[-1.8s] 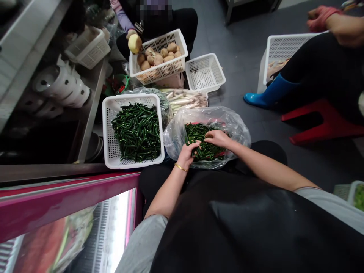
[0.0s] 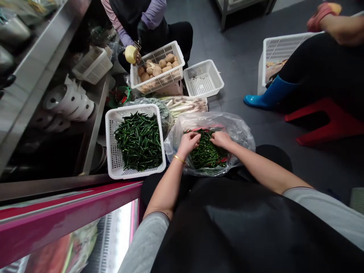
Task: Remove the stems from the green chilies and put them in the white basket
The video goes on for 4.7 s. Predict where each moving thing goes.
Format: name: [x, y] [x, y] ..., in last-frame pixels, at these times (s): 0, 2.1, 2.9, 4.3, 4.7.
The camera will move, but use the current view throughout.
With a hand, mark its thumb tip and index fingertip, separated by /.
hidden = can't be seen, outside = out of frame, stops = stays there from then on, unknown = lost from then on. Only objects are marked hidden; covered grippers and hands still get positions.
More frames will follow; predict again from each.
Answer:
handful of green chilies: hidden [192, 148] [194, 152] [202, 141] [194, 139]
left hand: [202, 135]/[200, 134] [195, 142]/[195, 144] [199, 146]/[198, 146] [204, 141]/[209, 138] [196, 138]/[198, 138]
right hand: [210, 140]/[213, 141] [217, 131]/[216, 127] [208, 134]/[206, 133] [213, 139]/[214, 141] [214, 138]/[215, 138]

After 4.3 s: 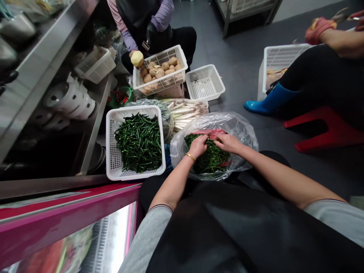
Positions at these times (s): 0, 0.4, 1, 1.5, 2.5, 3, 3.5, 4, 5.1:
handful of green chilies: [204, 144] [195, 141] [200, 150] [187, 147] [192, 149] [194, 148] [203, 145] [186, 149] [197, 155]
left hand: [206, 144]/[211, 141] [198, 141]/[200, 140] [208, 140]/[206, 141] [191, 139]/[189, 141] [202, 145]/[202, 142] [200, 145]/[200, 144] [211, 147]/[210, 144] [190, 143]/[190, 143] [208, 151]/[206, 153]
right hand: [215, 142]/[216, 144] [215, 142]/[216, 142] [212, 145]/[212, 146] [205, 138]/[204, 138] [210, 140]/[211, 138] [212, 139]/[211, 137] [211, 140]/[210, 142] [220, 145]/[217, 142] [206, 150]/[210, 158]

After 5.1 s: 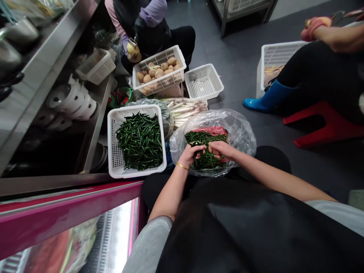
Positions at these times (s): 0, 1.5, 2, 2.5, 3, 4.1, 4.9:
handful of green chilies: [196, 151] [198, 147] [193, 154] [192, 153] [190, 152] [191, 143] [196, 151]
left hand: [206, 147]/[205, 149] [207, 144]/[201, 144] [200, 146]/[198, 145] [197, 145]/[194, 146] [194, 148]/[194, 144] [200, 141]/[194, 139] [203, 144]/[199, 143]
right hand: [205, 145]/[209, 153] [210, 144]/[210, 144] [210, 133]/[213, 134] [207, 139]/[205, 138] [216, 135]/[216, 134] [212, 148]/[209, 145] [207, 139]/[205, 139]

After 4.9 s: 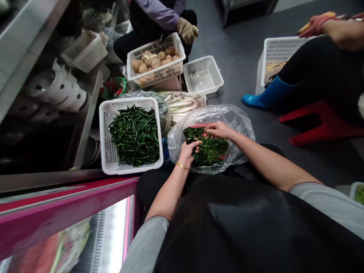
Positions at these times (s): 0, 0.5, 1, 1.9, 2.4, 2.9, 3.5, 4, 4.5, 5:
handful of green chilies: [194, 149] [193, 142] [188, 147] [188, 148] [190, 150] [193, 149] [161, 138] [136, 127] hidden hidden
left hand: [202, 142]/[197, 140] [204, 141]/[199, 139] [196, 142]/[193, 140] [197, 144]/[195, 140] [199, 146]/[199, 142] [203, 146]/[202, 141] [170, 131]/[167, 131] [161, 129]/[159, 122] [198, 146]/[199, 144] [205, 138]/[204, 141]
right hand: [205, 136]/[203, 136] [205, 135]/[205, 136] [219, 138]/[218, 134] [217, 130]/[215, 129] [220, 132]/[220, 132] [215, 138]/[215, 138] [206, 143]/[205, 143] [212, 137]/[210, 135] [211, 136]/[214, 136] [206, 146]/[208, 149]

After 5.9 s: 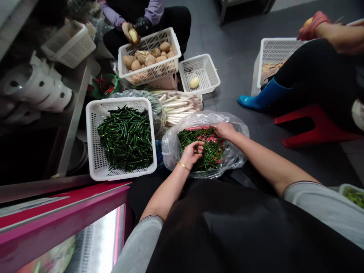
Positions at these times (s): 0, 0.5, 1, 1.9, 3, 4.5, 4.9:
handful of green chilies: [197, 149] [199, 151] [199, 148] [190, 152] [193, 152] [188, 148] [194, 151]
left hand: [200, 142]/[203, 144] [202, 143]/[206, 146] [199, 137]/[203, 145] [190, 142]/[194, 148] [194, 140]/[198, 147] [187, 139]/[190, 143] [195, 139]/[200, 145]
right hand: [214, 130]/[212, 130] [209, 137]/[208, 137] [206, 140]/[208, 140] [204, 141]/[201, 139] [209, 144]/[210, 142] [204, 135]/[208, 134] [211, 133]/[209, 132]

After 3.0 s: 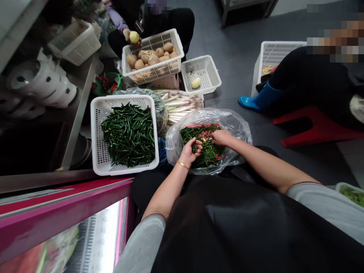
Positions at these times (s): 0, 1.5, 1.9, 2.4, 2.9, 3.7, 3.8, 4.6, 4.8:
left hand: [196, 136]/[200, 143] [189, 134]/[192, 138] [197, 135]/[201, 141] [197, 136]/[204, 140] [193, 141]/[197, 142] [197, 136]/[203, 141] [196, 137]/[198, 143] [193, 140]/[196, 141] [197, 135]/[199, 140]
right hand: [210, 140]/[211, 139] [205, 132]/[208, 131] [212, 130]/[210, 129] [204, 134]/[200, 131] [217, 137]/[213, 137] [212, 135]/[210, 134] [216, 136]/[214, 135] [202, 129]/[204, 130] [199, 137]/[199, 137]

